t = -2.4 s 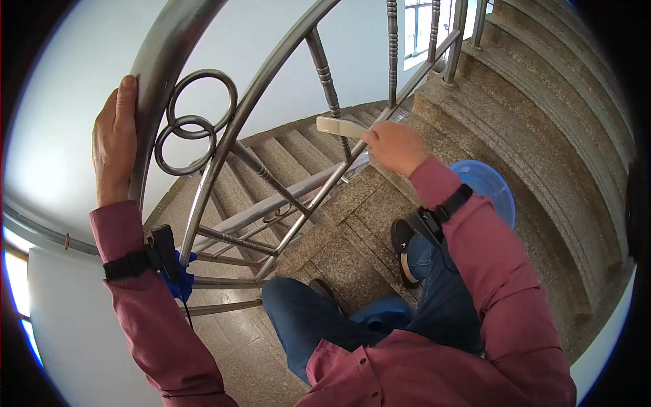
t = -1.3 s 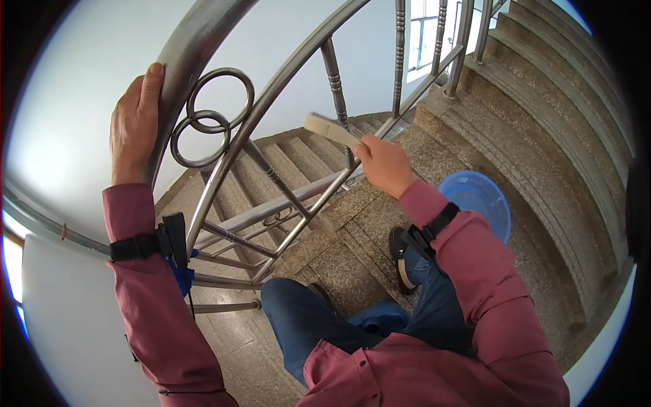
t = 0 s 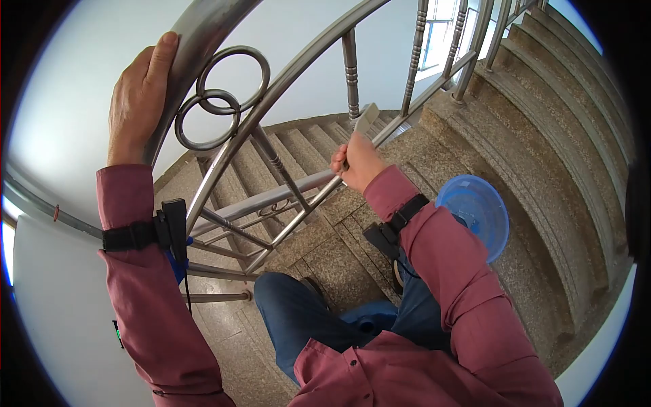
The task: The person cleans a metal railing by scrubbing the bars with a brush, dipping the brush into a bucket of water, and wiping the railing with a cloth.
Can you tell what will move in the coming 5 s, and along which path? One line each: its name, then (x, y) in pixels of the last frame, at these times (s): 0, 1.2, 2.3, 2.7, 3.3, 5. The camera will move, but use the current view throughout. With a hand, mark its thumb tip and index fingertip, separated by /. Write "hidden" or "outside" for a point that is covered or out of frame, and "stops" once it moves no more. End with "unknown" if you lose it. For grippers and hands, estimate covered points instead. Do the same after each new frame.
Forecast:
cream scrubbing brush: (362, 125) (362, 125) (368, 131) (369, 111) (370, 117) hidden
right hand: (354, 133)/(345, 145) (352, 134)/(341, 147) (372, 144)/(370, 160) (374, 124)/(370, 140) (376, 129)/(374, 144) unknown

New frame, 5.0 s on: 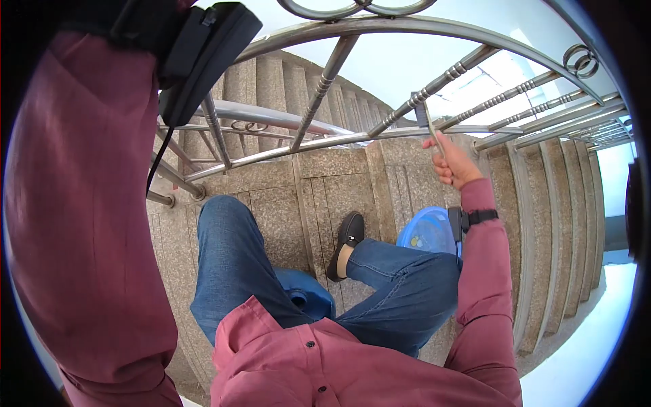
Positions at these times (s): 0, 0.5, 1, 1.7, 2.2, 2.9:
cream scrubbing brush: hidden hidden hidden (408, 112) (417, 126) (418, 126)

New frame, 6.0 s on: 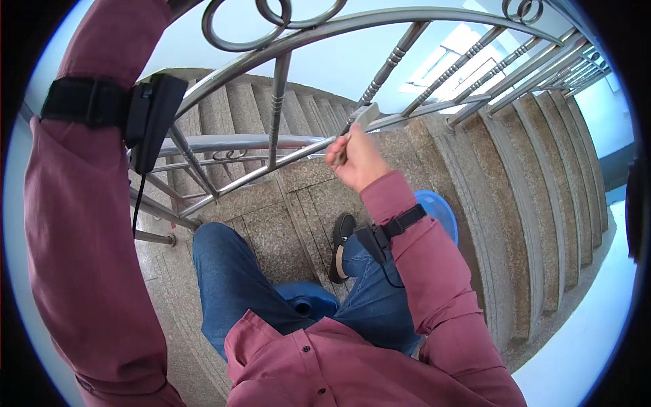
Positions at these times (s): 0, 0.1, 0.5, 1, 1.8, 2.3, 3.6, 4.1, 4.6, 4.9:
cream scrubbing brush: hidden (358, 123) (375, 110) (363, 115) (383, 109) (374, 116) (383, 121) (386, 113) (389, 107) (388, 119)

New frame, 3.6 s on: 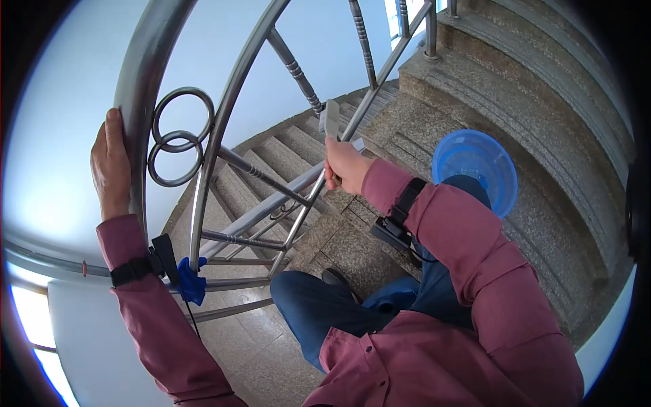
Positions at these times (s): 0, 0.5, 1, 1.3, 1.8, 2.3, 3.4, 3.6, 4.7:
cream scrubbing brush: (331, 124) (333, 114) (332, 106) (335, 118) (326, 100) (361, 84) (480, 173) (479, 151) (330, 139)
left hand: (110, 109)/(118, 116) (110, 108)/(122, 117) (110, 107)/(122, 117) (112, 107)/(122, 117) (110, 108)/(117, 115) (113, 109)/(118, 116) (109, 114)/(122, 117) (109, 118)/(119, 124) (107, 115)/(123, 131)
right hand: (327, 134)/(327, 153) (330, 126)/(328, 146) (333, 114)/(334, 134) (342, 130)/(342, 154) (333, 108)/(338, 123) (381, 93)/(398, 105) (486, 181)/(492, 184) (488, 165)/(495, 169) (350, 149)/(361, 151)

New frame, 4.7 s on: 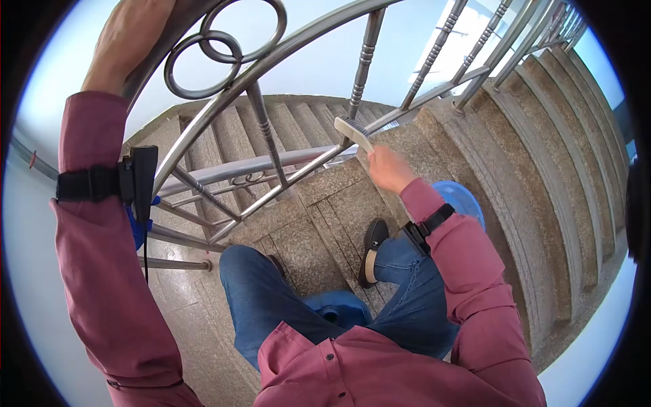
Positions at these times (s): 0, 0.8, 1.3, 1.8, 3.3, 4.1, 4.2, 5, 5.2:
cream scrubbing brush: (354, 134) (353, 135) (346, 128) (343, 120) (358, 131) (356, 135) (359, 130) (363, 128) (361, 133)
right hand: (369, 154)/(376, 160) (365, 155)/(366, 166) (357, 146)/(355, 161) (351, 139)/(351, 153) (346, 139)/(333, 151) (344, 146)/(327, 158) (349, 140)/(334, 153) (356, 137)/(343, 150) (350, 143)/(336, 155)

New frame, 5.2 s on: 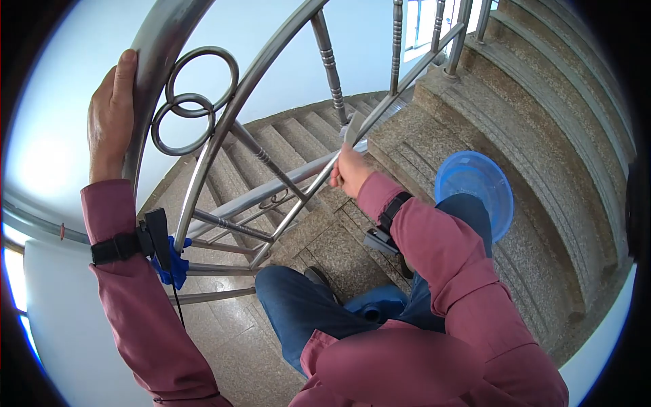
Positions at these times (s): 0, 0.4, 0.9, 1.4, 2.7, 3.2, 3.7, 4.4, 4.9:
cream scrubbing brush: (352, 132) (353, 129) (355, 133) (353, 120) hidden hidden (349, 136) (352, 135) (335, 131)
right hand: (345, 145)/(334, 160) (348, 141)/(338, 156) (358, 151)/(354, 161) (359, 136)/(356, 147) unknown

